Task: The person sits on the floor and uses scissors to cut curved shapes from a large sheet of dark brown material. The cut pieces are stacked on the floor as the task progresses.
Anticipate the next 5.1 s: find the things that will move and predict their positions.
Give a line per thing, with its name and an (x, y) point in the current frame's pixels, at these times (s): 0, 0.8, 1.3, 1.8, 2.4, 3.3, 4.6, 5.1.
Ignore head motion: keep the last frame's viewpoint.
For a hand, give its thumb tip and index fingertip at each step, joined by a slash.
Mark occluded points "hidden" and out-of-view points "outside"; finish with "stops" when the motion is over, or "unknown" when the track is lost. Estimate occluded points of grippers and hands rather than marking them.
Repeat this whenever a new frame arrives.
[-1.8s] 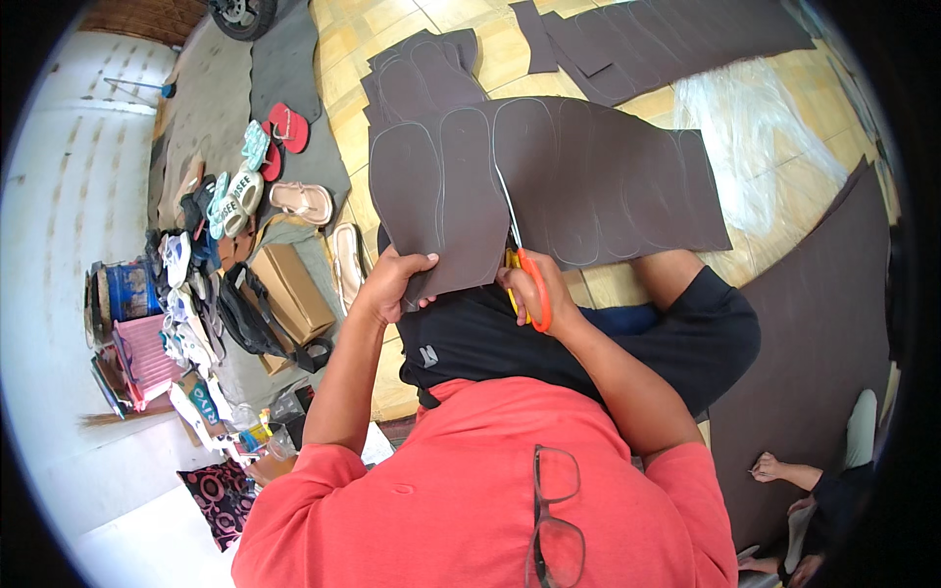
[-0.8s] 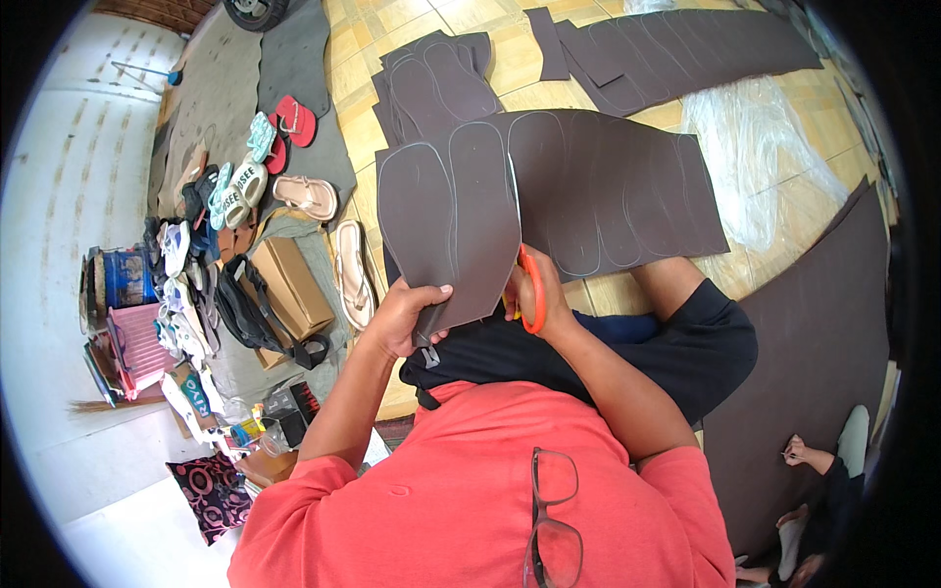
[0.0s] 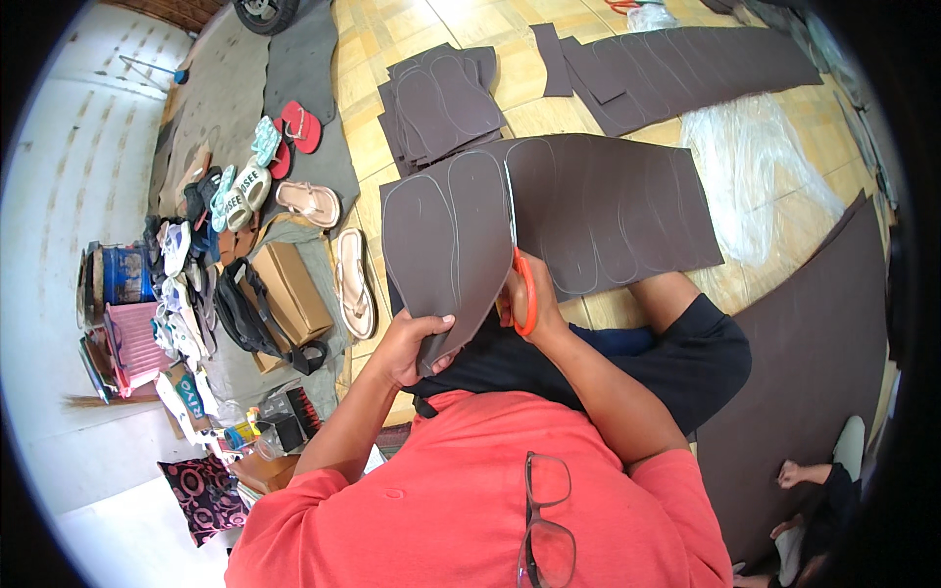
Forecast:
orange and yellow scissors: (519, 265) (536, 223) (616, 260) (620, 275) (606, 275) (535, 282) stops
brown sheet with sole outlines: (559, 213) (625, 213) (625, 213) (617, 212) (600, 191) (579, 163) (564, 184) (545, 190)
brown cut piece with two sole outlines: hidden (414, 234) (457, 92) stops
left hand: (452, 316)/(458, 319) (434, 301)/(444, 281) (391, 136)/(365, 146) (516, 211)/(526, 203) (517, 230)/(525, 220) (476, 206)/(480, 195) (463, 228)/(468, 223) (446, 237)/(449, 229)
right hand: (500, 263)/(493, 279) (518, 226)/(522, 242) (597, 261)/(600, 274) (604, 280)/(609, 291) (592, 277)/(597, 289) (517, 292)/(517, 300) (521, 284)/(523, 300) (522, 292)/(523, 308)

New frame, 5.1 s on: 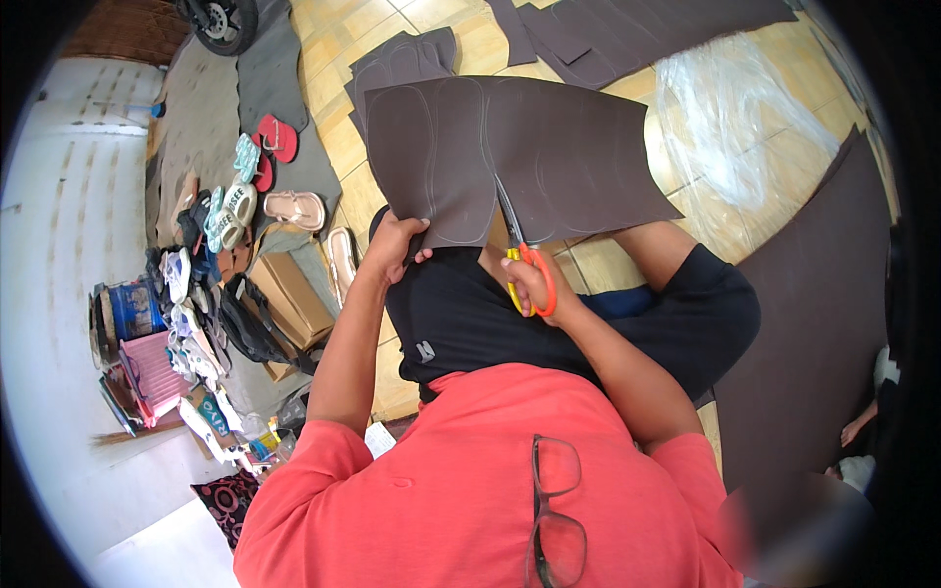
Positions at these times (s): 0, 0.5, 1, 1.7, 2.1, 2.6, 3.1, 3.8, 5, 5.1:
orange and yellow scissors: (523, 253) (539, 251) (516, 244) (516, 250) (513, 250) (505, 245) (497, 210) (593, 229) (578, 271) (566, 267)
brown sheet with sole outlines: (512, 159) (509, 167) (518, 174) (515, 179) (520, 184) (520, 187) (551, 181) (561, 174) (472, 69) (452, 56)
brown cut piece with two sole outlines: hidden hidden hidden hidden hidden hidden (396, 214) (388, 82) stops
left hand: (425, 222)/(428, 214) (417, 237)/(416, 224) (426, 255)/(429, 246) (429, 268)/(433, 264) (439, 282)/(445, 274) (441, 294)/(449, 287) (432, 300)/(442, 298) (352, 139)/(341, 153) (422, 152)/(410, 125) (407, 150)/(395, 121)
right hand: (507, 266)/(512, 282) (536, 269)/(535, 288) (504, 263)/(506, 273) (499, 266)/(503, 275) (488, 251)/(492, 261) (480, 231)/(481, 246) (483, 215)/(483, 237) (577, 234)/(583, 250) (564, 277)/(572, 279) (551, 284)/(560, 280)

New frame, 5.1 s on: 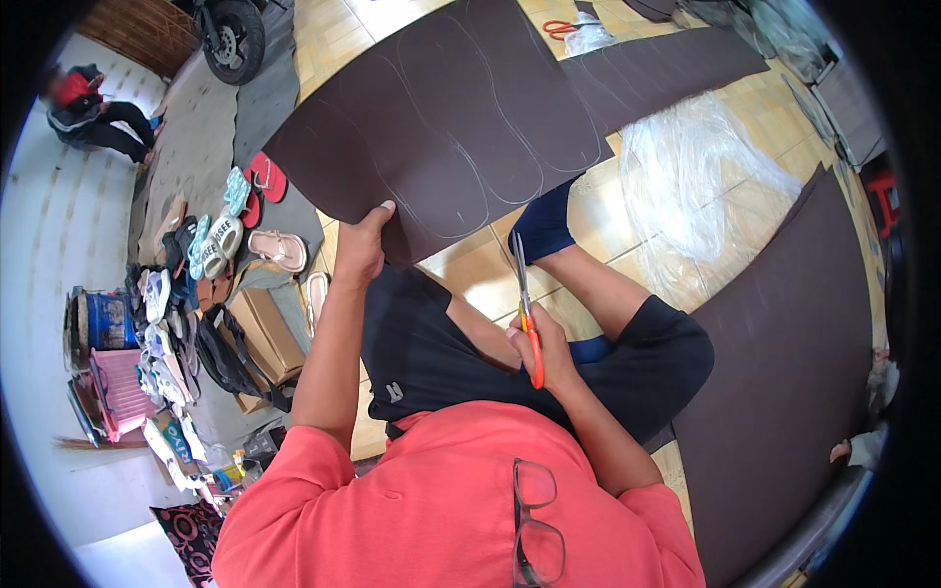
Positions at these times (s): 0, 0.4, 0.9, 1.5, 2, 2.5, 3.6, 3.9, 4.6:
orange and yellow scissors: (526, 318) (523, 307) (524, 307) (527, 314) (526, 321) (531, 325) (535, 325) (535, 321) (519, 279)
brown sheet with sole outlines: (438, 125) (456, 143) (467, 158) (481, 179) (489, 193) (500, 224) (502, 262) (501, 266) (537, 235)
left hand: (391, 206)/(382, 177) (398, 219)/(390, 187) (403, 229)/(397, 197) (410, 240)/(406, 208) (412, 247)/(410, 220) (426, 270)/(427, 246) (464, 317)/(471, 293) (468, 325)/(476, 302) (443, 328)/(453, 301)
right hand: (513, 332)/(521, 329) (504, 323)/(520, 323) (504, 320)/(516, 322) (505, 325)/(522, 334) (508, 332)/(519, 342) (513, 334)/(523, 346) (519, 321)/(510, 316) (517, 307)/(512, 299) (508, 289)/(507, 303)

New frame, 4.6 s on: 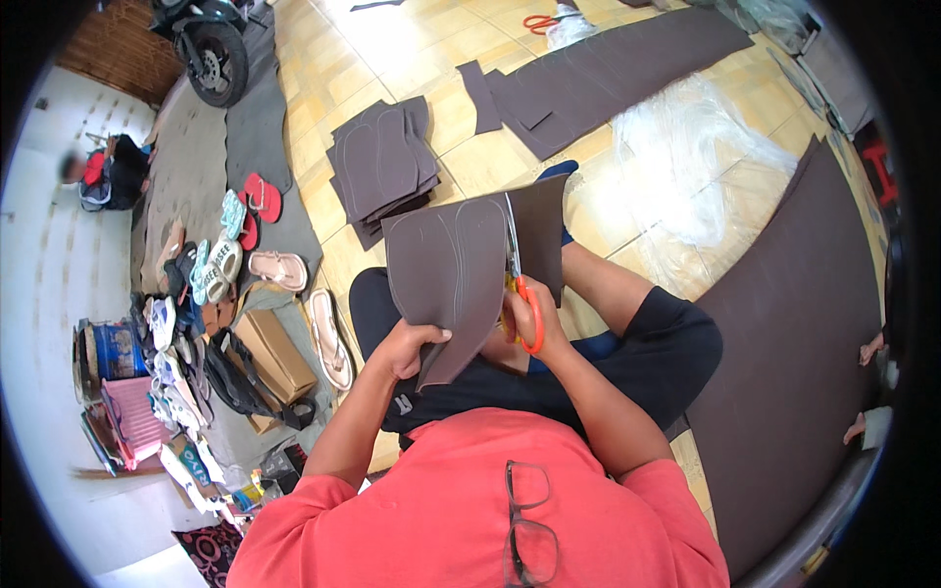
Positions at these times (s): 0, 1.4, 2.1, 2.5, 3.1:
orange and yellow scissors: (519, 282) (627, 292) (605, 275) (604, 265) (611, 259)
brown sheet with sole outlines: (535, 235) (381, 142) (376, 152) stops
small brown offcut: (519, 100) (519, 100) (529, 86) (486, 70) (457, 65)
left hand: (446, 337)/(455, 309) (349, 166)/(335, 166) (554, 148)/(547, 119) (508, 118)/(498, 95) (554, 119)/(555, 119)
right hand: (509, 293)/(508, 307) (613, 294)/(611, 305) (594, 274)/(589, 289) (592, 268)/(588, 282) (598, 260)/(591, 274)

